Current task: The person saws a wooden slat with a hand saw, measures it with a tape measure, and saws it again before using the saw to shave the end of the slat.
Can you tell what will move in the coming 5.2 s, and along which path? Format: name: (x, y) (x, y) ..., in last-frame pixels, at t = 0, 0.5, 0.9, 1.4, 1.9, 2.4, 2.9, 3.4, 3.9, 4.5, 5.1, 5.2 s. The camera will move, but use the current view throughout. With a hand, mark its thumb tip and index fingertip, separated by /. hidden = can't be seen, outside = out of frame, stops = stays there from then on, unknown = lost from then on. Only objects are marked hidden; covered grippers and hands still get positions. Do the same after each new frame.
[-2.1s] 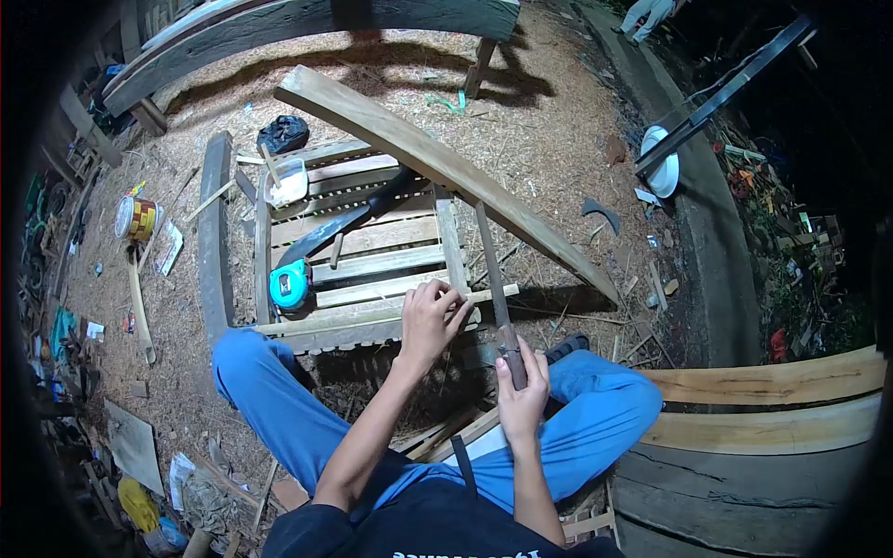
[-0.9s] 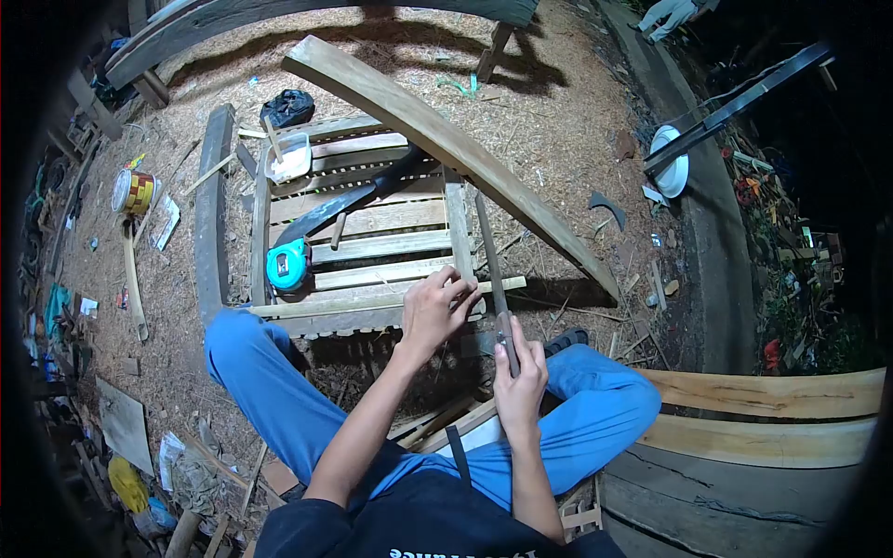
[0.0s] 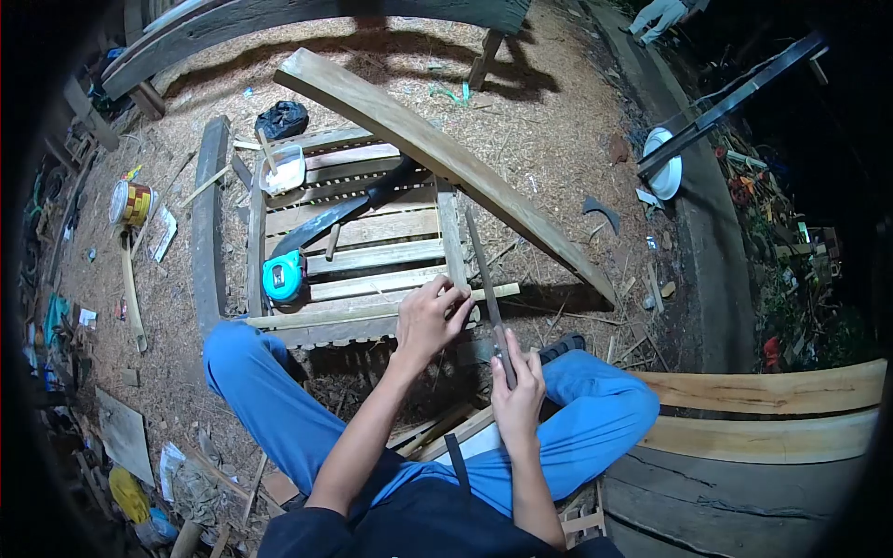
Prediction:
hand saw with brown handle: (493, 306) (493, 313) (494, 309) (495, 314) (493, 308) (491, 309) (492, 316) (489, 300) (492, 311) (490, 301) (492, 310) (495, 326)
right hand: (496, 361)/(510, 329) (498, 365)/(510, 333) (498, 363)/(511, 329) (495, 369)/(510, 335) (497, 365)/(511, 331) (497, 366)/(509, 333) (497, 373)/(508, 340) (494, 357)/(508, 323) (498, 369)/(509, 335) (495, 358)/(508, 324) (497, 370)/(509, 336) (496, 383)/(510, 351)

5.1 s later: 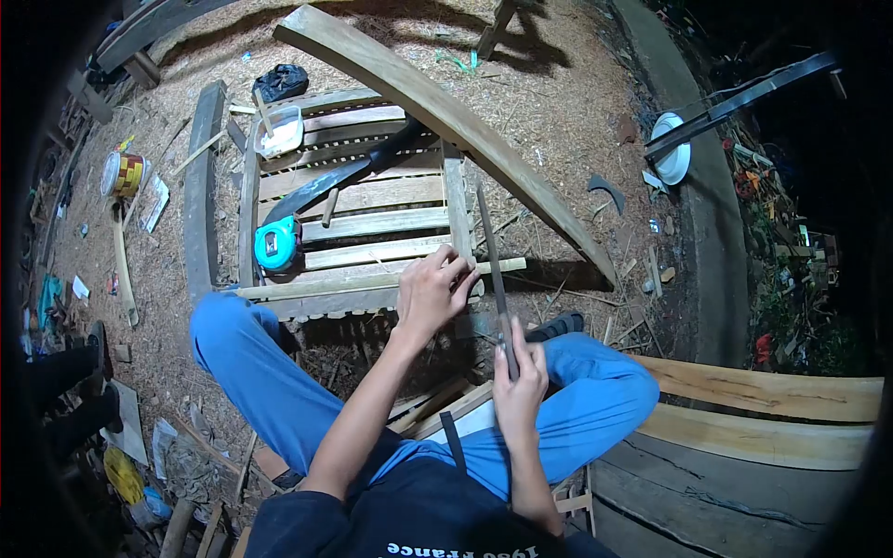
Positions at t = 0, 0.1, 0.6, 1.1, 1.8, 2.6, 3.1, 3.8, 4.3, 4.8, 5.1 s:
hand saw with brown handle: (498, 285) (500, 302) (497, 278) (495, 265) (498, 293) (498, 290) (496, 265) (502, 303) (500, 292) (507, 306) (501, 284)
right hand: (500, 349)/(515, 314) (498, 362)/(515, 329) (498, 338)/(515, 304) (498, 324)/(512, 289) (500, 354)/(515, 319) (498, 351)/(514, 316) (500, 326)/(515, 289) (506, 361)/(520, 321) (507, 351)/(519, 312) (515, 364)/(529, 325) (509, 343)/(522, 303)

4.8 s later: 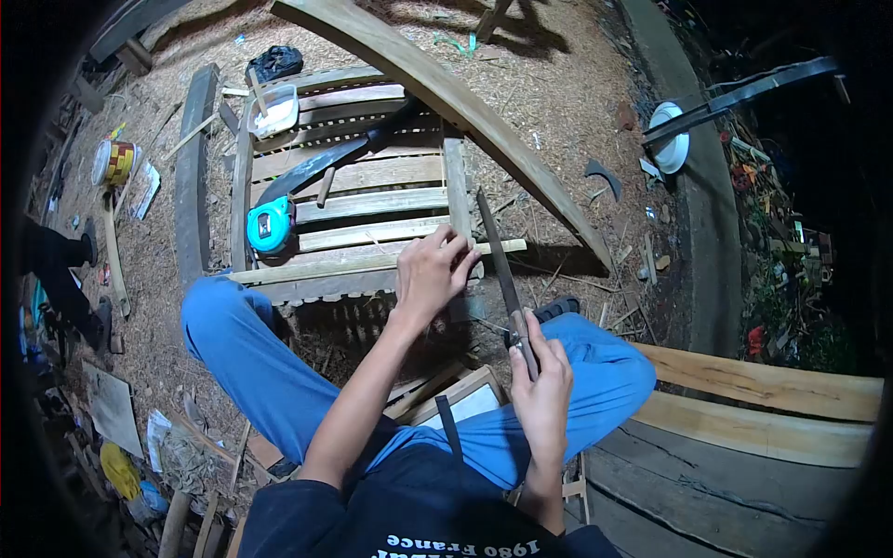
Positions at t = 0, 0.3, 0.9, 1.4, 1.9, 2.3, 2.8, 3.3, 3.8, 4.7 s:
hand saw with brown handle: (508, 289) (502, 266) (497, 252) (507, 291) (505, 302) (505, 293) (502, 291) (496, 247) (498, 266) (501, 285)
right hand: (516, 348)/(531, 308) (510, 326)/(523, 286) (505, 311)/(520, 270) (513, 349)/(528, 308) (511, 362)/(524, 323) (510, 352)/(525, 312) (508, 352)/(523, 314) (501, 303)/(515, 264) (503, 324)/(518, 282) (502, 346)/(518, 311)

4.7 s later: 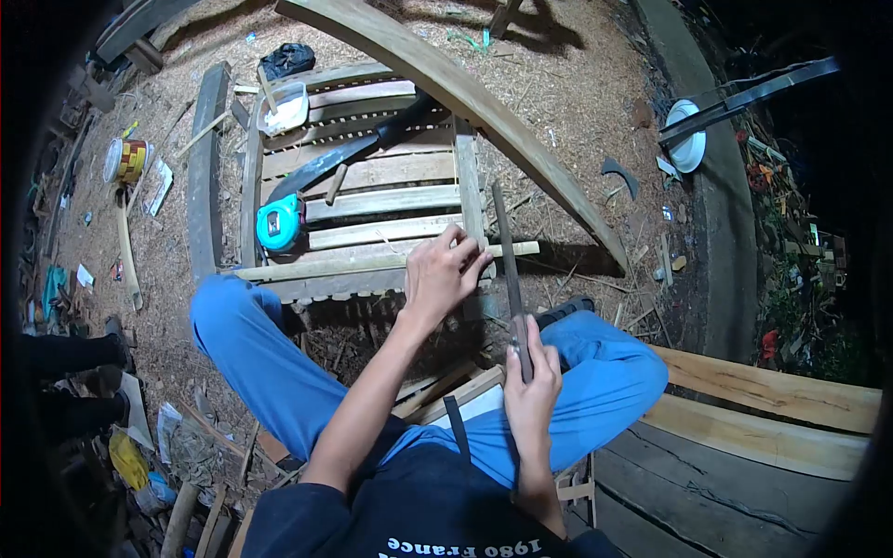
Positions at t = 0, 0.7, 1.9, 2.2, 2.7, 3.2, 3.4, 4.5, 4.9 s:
hand saw with brown handle: (513, 286) (513, 294) (531, 243) (460, 202) (381, 186) stops
long thin wooden slat: (386, 262) (386, 260) (345, 242) (238, 247) (199, 238) (262, 236) (254, 222) (258, 237) (249, 223)
left hand: (490, 254)/(472, 252) (489, 248)/(473, 248) (450, 219)/(434, 219) (340, 214)/(323, 215) (297, 221)/(298, 211) (344, 207)/(338, 196) (351, 206)/(349, 187) (382, 242)/(348, 237) (359, 208)/(343, 201)
right hand: (513, 348)/(529, 313) (514, 353)/(532, 316) (528, 324)/(553, 285) (478, 280)/(488, 232) (412, 201)/(416, 148) (400, 195)/(393, 181) (395, 196)/(396, 181) (391, 228)/(413, 226) (387, 205)/(388, 188)

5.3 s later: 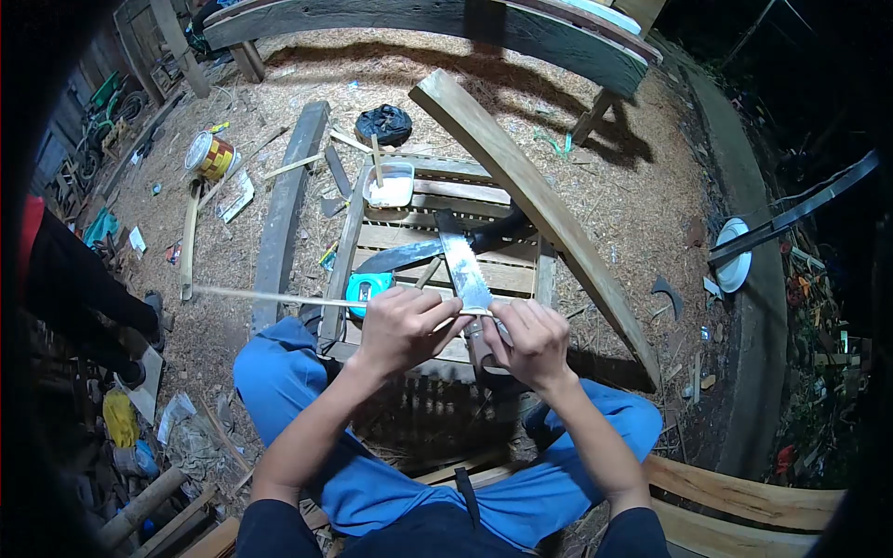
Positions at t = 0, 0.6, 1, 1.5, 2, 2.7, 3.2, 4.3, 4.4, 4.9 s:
long thin wooden slat: (359, 304) (359, 307) (356, 291) (387, 306) (367, 293) (351, 280) (349, 288) (334, 289) (338, 296) (344, 312)
left hand: (464, 314)/(452, 306) (462, 348)/(444, 334) (451, 314)/(460, 300) (459, 316)/(476, 288) (455, 324)/(474, 312) (451, 317)/(466, 297) (449, 311)/(462, 292) (448, 303)/(462, 281) (452, 301)/(465, 276) (458, 306)/(472, 279)
right hand: (487, 318)/(494, 307) (479, 350)/(493, 347) (487, 318)/(489, 304) (495, 307)/(500, 294) (484, 339)/(485, 321) (483, 323)/(481, 302) (484, 313)/(485, 297) (483, 298)/(485, 284) (480, 301)/(482, 287) (491, 297)/(493, 286)

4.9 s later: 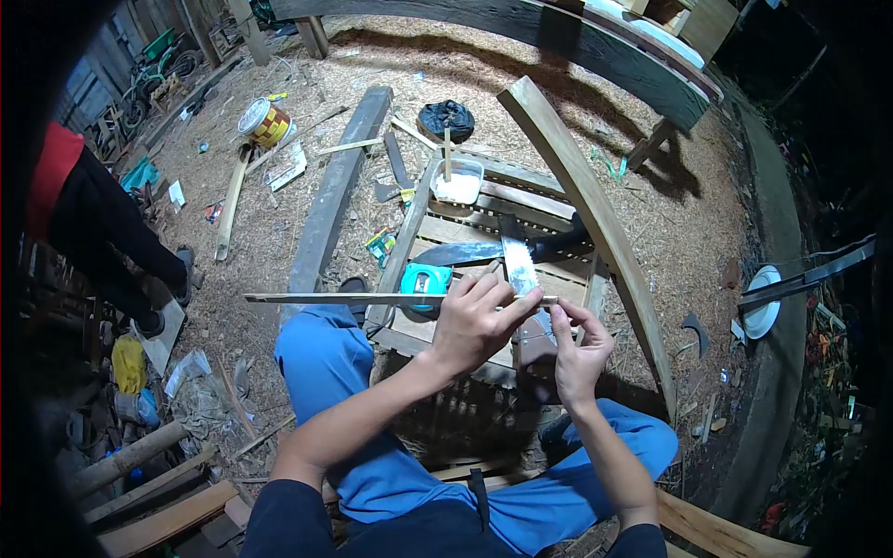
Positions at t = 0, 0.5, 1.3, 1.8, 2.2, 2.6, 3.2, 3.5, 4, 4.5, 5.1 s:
hand saw with brown handle: (526, 300) (526, 300) (526, 300) (526, 300) (526, 300) (526, 300) (535, 301) (553, 280) (557, 268) stops
long thin wooden slat: (405, 300) (420, 268) (433, 265) (443, 199) (427, 287) (415, 301) (415, 305) (422, 308) (420, 307) (427, 311) (436, 332)
left hand: (520, 312)/(540, 288) (518, 305)/(543, 297) (497, 282)/(516, 265) (506, 286)/(527, 266) (520, 322)/(525, 308) (506, 321)/(517, 308) (489, 327)/(495, 312) (488, 338)/(494, 319) (494, 330)/(500, 312) (500, 334)/(503, 319) (502, 344)/(512, 318)
right hand: (552, 308)/(554, 297) (555, 312)/(545, 305) (591, 283)/(593, 276) (550, 313)/(531, 324) (539, 320)/(538, 320) (531, 323)/(533, 314) (532, 369)/(559, 287) (558, 334)/(570, 267) (568, 317)/(571, 284) (548, 329)/(552, 317) (542, 361)/(542, 341)

